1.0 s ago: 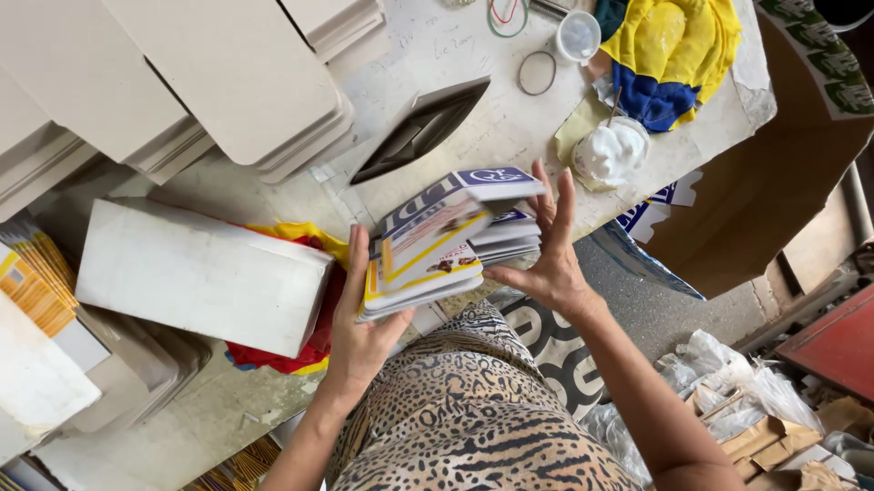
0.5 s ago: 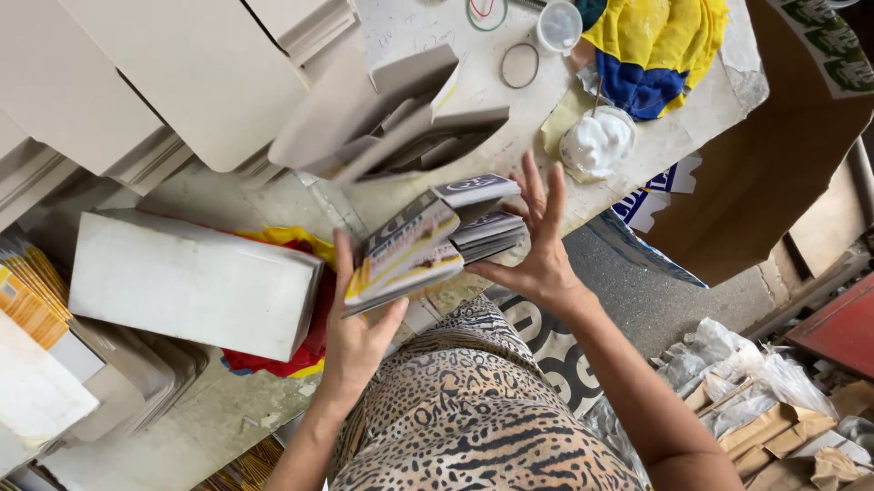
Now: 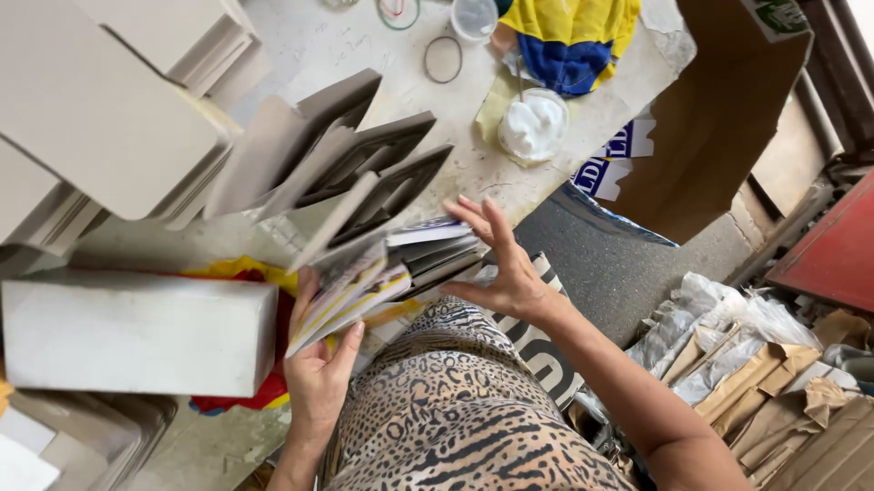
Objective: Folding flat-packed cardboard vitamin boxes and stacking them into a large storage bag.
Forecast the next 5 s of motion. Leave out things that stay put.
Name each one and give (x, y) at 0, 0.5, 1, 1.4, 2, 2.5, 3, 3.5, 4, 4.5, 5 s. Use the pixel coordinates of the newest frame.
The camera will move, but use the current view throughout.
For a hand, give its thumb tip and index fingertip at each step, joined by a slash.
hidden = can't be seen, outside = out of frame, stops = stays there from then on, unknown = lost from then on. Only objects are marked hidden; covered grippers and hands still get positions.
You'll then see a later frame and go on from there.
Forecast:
stack of flat printed vitamin boxes: (382, 273) (382, 289) (385, 278) (377, 275) (370, 275) (379, 278) (355, 192) (349, 205) (405, 304) (290, 487) outside
left hand: (357, 324)/(315, 274) (372, 342)/(295, 282) (374, 331)/(300, 273) (367, 321)/(297, 265) (355, 322)/(296, 268) (358, 315)/(308, 260) (359, 268)/(281, 247) (335, 238)/(283, 229) (379, 318)/(333, 297) outside outside
right hand: (445, 290)/(488, 199) (444, 301)/(483, 207) (447, 292)/(507, 205) (438, 287)/(516, 208) (444, 276)/(509, 203) (442, 279)/(516, 211) (471, 160)/(555, 77) (410, 131)/(393, 70) (477, 273)/(568, 208) (350, 367)/(333, 309) outside

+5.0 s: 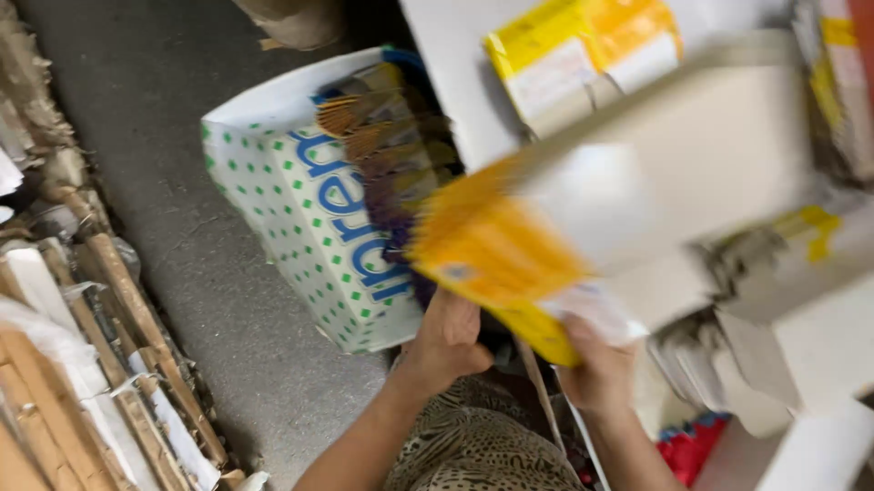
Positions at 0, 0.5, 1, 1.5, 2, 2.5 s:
stack of flat printed vitamin boxes: (587, 218) (369, 204) (376, 151) (380, 134) (397, 97) (397, 97)
stack of flat yellow-orange vitamin boxes: (594, 61) (594, 61) (594, 61) (594, 61) (594, 61) (652, 90)
left hand: (474, 324)/(469, 245) (350, 241)/(344, 175) (413, 168)/(403, 137) (405, 179)/(409, 155) (392, 122)/(392, 97) (621, 34)/outside
right hand: (569, 331)/(572, 297) (402, 241)/(394, 183) (392, 140)/(353, 91) (407, 137)/(393, 121) (406, 147)/(401, 89) (719, 184)/(847, 161)

